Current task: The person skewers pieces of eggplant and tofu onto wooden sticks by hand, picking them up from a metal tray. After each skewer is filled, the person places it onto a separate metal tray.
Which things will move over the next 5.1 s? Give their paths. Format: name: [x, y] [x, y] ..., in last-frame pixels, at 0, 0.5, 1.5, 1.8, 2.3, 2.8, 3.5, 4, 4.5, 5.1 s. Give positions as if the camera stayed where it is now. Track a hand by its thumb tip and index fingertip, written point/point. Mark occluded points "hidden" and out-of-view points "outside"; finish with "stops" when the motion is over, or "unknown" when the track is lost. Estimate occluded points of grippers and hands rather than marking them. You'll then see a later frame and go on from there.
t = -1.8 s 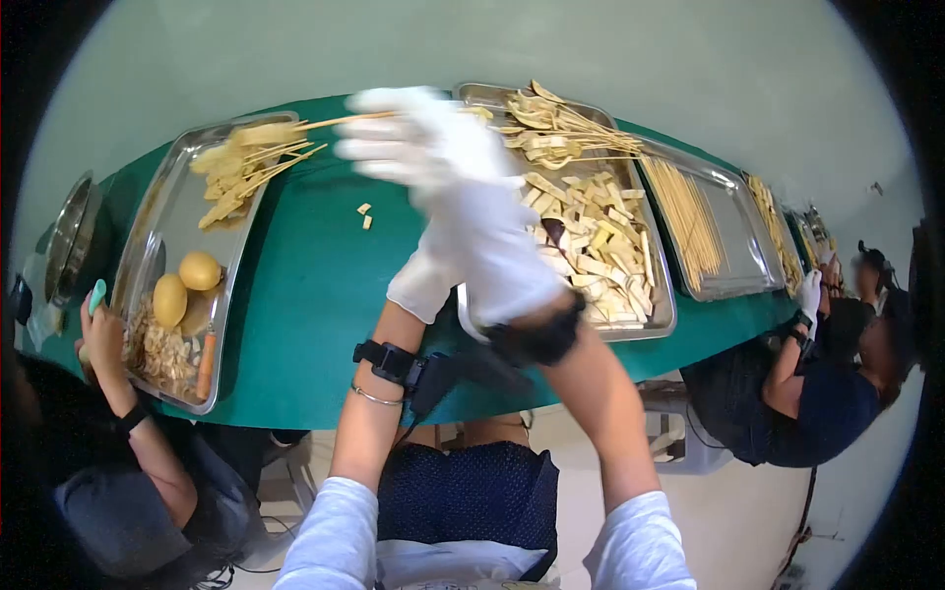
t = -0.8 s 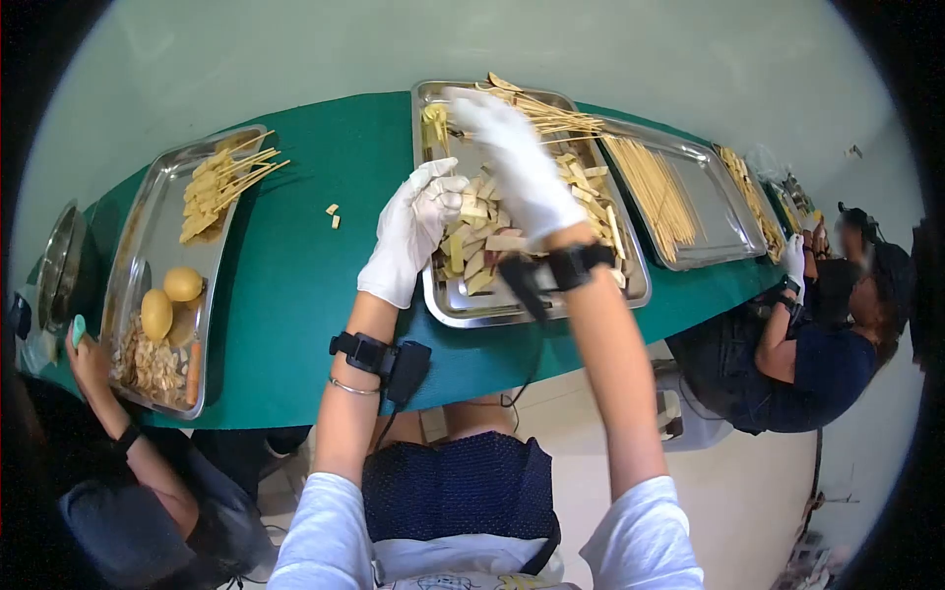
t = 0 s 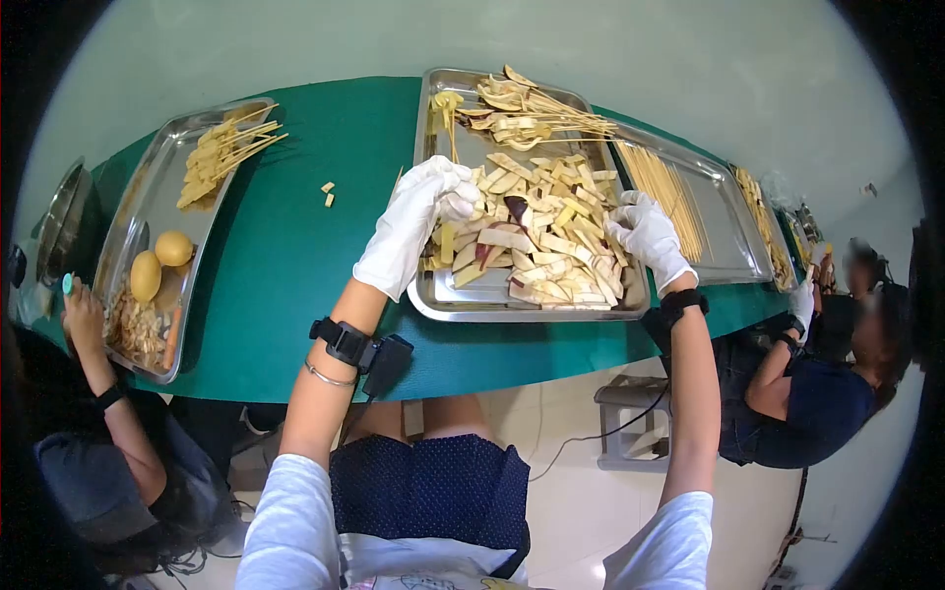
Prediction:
pale yellow tofu strip: hidden [579, 194] [498, 158] [453, 187] [449, 182] [458, 187] [446, 187] [476, 208] stops
left hand: [457, 175]/[470, 178] [455, 175]/[468, 179] [474, 181]/[490, 180] [457, 171]/[473, 182] [448, 162]/[477, 175] [473, 181]/[488, 175] [468, 182]/[479, 187] [491, 220]/[490, 209] [491, 218]/[493, 202] [477, 219]/[484, 169]
right hand: [613, 225]/[618, 217] [581, 204]/[581, 180] [515, 163]/[516, 160] [554, 175]/[548, 172] [576, 233]/[591, 225] [553, 165]/[551, 160] [663, 220]/[668, 224] [667, 253]/[673, 255] [665, 248]/[672, 247] [685, 237]/[692, 242]

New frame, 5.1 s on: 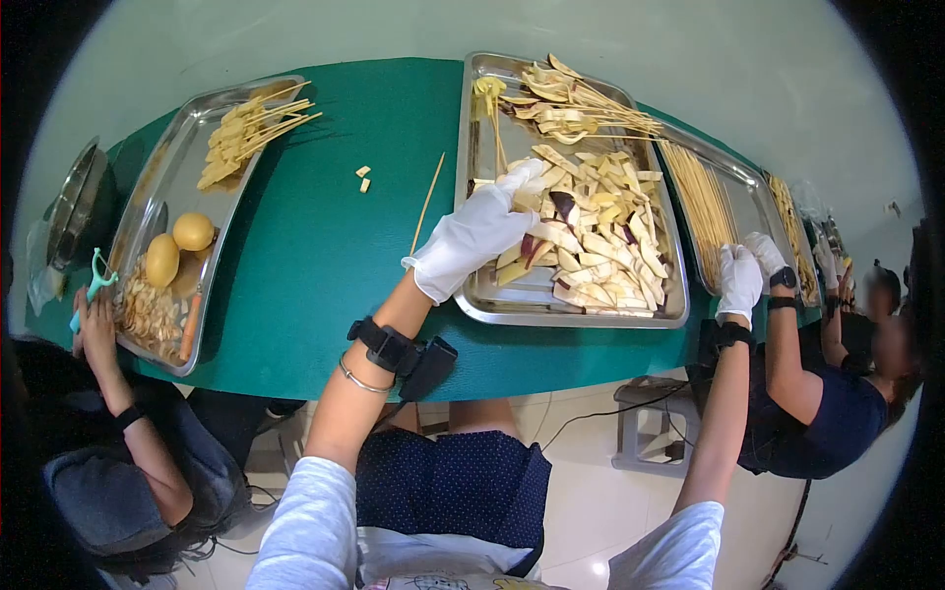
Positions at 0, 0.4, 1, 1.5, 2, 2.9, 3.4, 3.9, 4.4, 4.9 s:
wooden skewer stick: hidden [777, 175] [538, 151] [572, 173] [661, 125] [639, 143] [631, 144] [630, 150] stops
pale yellow tofu strip: [523, 196] [509, 186] [478, 178] [481, 187] [494, 184] [515, 206] [510, 202] [515, 217] stops
left hand: [527, 215]/[535, 163] [533, 195]/[535, 169] [490, 138]/[504, 125] [488, 151]/[507, 141] [514, 158]/[527, 159] [528, 166]/[545, 202] [516, 160]/[546, 204] [534, 171]/[553, 219] [532, 172]/[552, 221] [529, 177]/[548, 220]
right hand: [725, 246]/[730, 252] [797, 210]/[793, 203] [655, 200]/[643, 194] [570, 178]/[556, 146] [644, 100]/[611, 84] [666, 129]/[627, 134] [663, 127]/[628, 135] [665, 131]/[634, 140] stops

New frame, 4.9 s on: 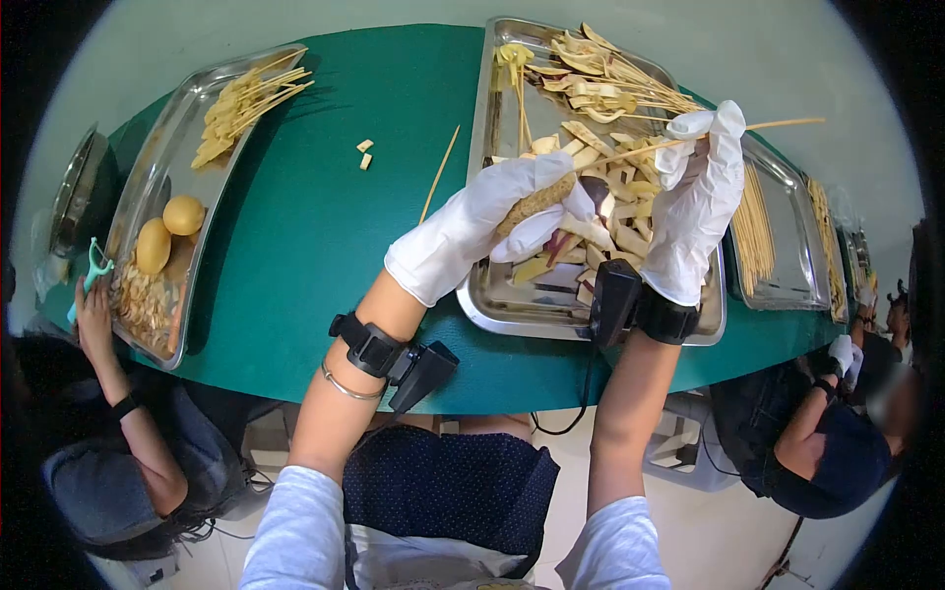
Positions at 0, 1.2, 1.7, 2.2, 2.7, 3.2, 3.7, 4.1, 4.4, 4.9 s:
wooden skewer stick: [688, 139] [674, 130] [667, 120] [675, 138] [679, 131] [669, 129] [679, 140] [685, 148] [682, 138] [669, 126]
pale yellow tofu strip: [537, 202] [539, 210] [539, 203] [556, 199] [549, 189] [550, 191] [570, 176] [592, 180] [587, 181] [583, 174]
left hand: [557, 159]/[578, 215] [574, 172]/[583, 220] [566, 164]/[576, 204] [563, 169]/[584, 212] [565, 165]/[582, 205] [565, 164]/[581, 205] [552, 146]/[599, 187] [578, 184]/[597, 202] [576, 188]/[595, 205] [574, 180]/[600, 200]
right hand: [737, 116]/[686, 128] [705, 108]/[658, 127] [687, 101]/[642, 128] [727, 113]/[683, 126] [715, 107]/[664, 129] [693, 102]/[644, 130] [730, 111]/[680, 129] [733, 119]/[687, 137] [720, 109]/[671, 135] [693, 101]/[646, 132]

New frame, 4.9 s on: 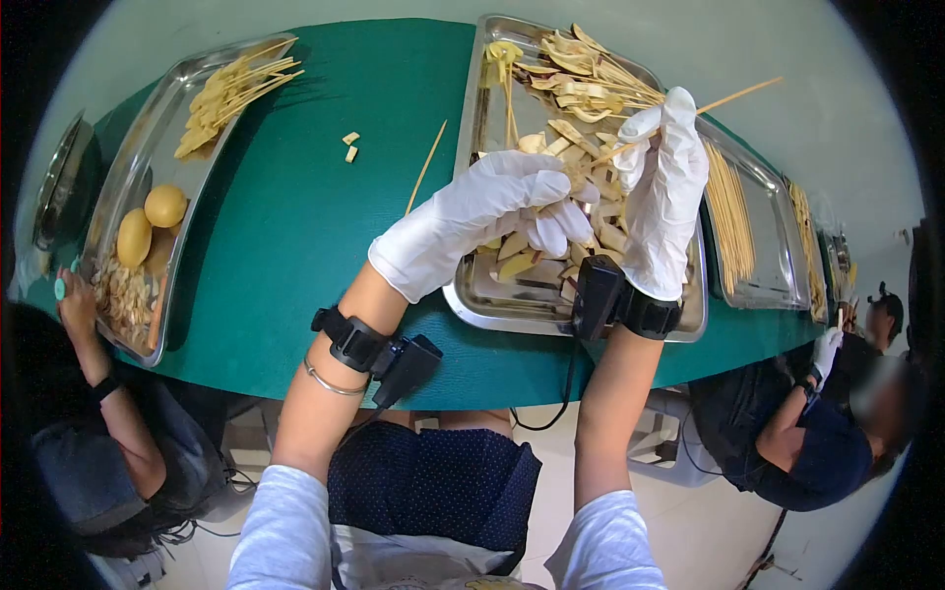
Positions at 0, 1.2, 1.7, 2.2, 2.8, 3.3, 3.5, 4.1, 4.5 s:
wooden skewer stick: [660, 127] [666, 135] [658, 131] [674, 142] [665, 133] [651, 129] [647, 129] [650, 127] [673, 135]
left hand: [564, 176]/[588, 197] [566, 169]/[575, 207] [561, 167]/[575, 208] [547, 133]/[591, 193] [572, 185]/[580, 220] [563, 172]/[579, 216] [559, 161]/[580, 206] [553, 150]/[582, 190] [547, 155]/[566, 187]
right hand: [685, 103]/[637, 131] [701, 113]/[657, 130] [684, 107]/[636, 130] [718, 117]/[669, 134] [684, 103]/[642, 133] [662, 96]/[620, 132] [661, 97]/[617, 132] [677, 103]/[629, 130] [699, 105]/[655, 130]

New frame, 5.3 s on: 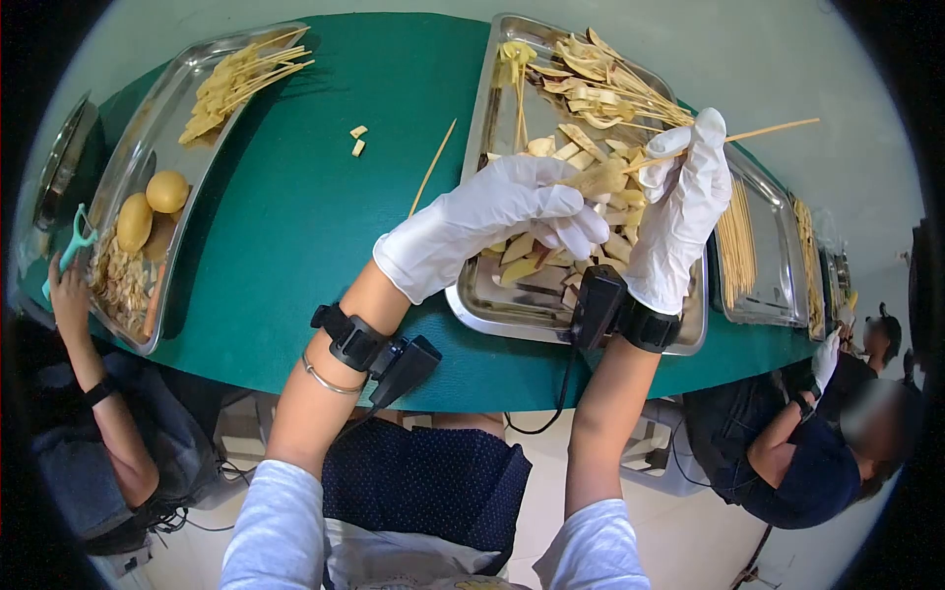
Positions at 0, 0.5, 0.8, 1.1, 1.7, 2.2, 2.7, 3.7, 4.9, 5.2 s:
wooden skewer stick: [690, 150] [680, 142] [684, 145] [697, 159] [698, 156] [686, 148] [679, 145] [678, 143] [661, 134] [659, 129]
pale yellow tofu strip: [598, 178] [593, 181] [596, 174] [609, 160] [605, 157] [594, 156] [587, 158] [582, 162] [579, 172] [574, 164]
left hand: [581, 197]/[597, 200] [581, 195]/[591, 206] [577, 172]/[594, 199] [531, 127]/[567, 137] [571, 179]/[572, 137] [566, 174]/[567, 146] [566, 176]/[565, 150] [577, 177]/[576, 144] [576, 195]/[575, 171] [571, 189]/[571, 166]
right hand: [715, 126]/[666, 147] [696, 118]/[649, 144] [705, 124]/[656, 144] [743, 143]/[695, 148] [738, 137]/[686, 144] [716, 127]/[665, 140] [706, 122]/[651, 139] [694, 117]/[638, 138] [671, 111]/[620, 142] [654, 107]/[606, 143]

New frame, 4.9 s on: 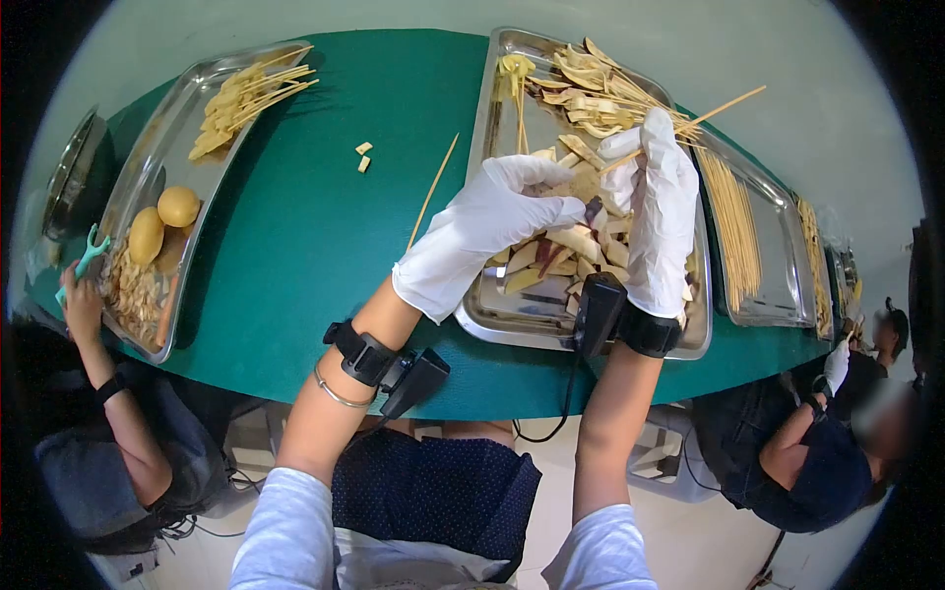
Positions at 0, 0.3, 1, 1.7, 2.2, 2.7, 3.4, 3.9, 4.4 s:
wooden skewer stick: [654, 142] [652, 136] [684, 150] [662, 142] [654, 142] [650, 142] [671, 146] [661, 140] [655, 139]
pale yellow tofu strip: [576, 183] [571, 175] [593, 167] [569, 161] [560, 163] [550, 172] [580, 162] [561, 162] [558, 166]
left hand: [575, 206]/[574, 182] [570, 199]/[569, 176] [569, 189]/[568, 162] [557, 177]/[560, 161] [559, 182]/[557, 149] [561, 186]/[554, 161] [563, 179]/[552, 147] [556, 179]/[551, 157] [555, 182]/[553, 159]
right hand: [663, 118]/[615, 152] [646, 116]/[601, 153] [692, 129]/[647, 137] [672, 120]/[616, 141] [658, 121]/[606, 140] [639, 118]/[590, 147] [679, 125]/[626, 134] [658, 120]/[605, 140] [649, 119]/[598, 142]

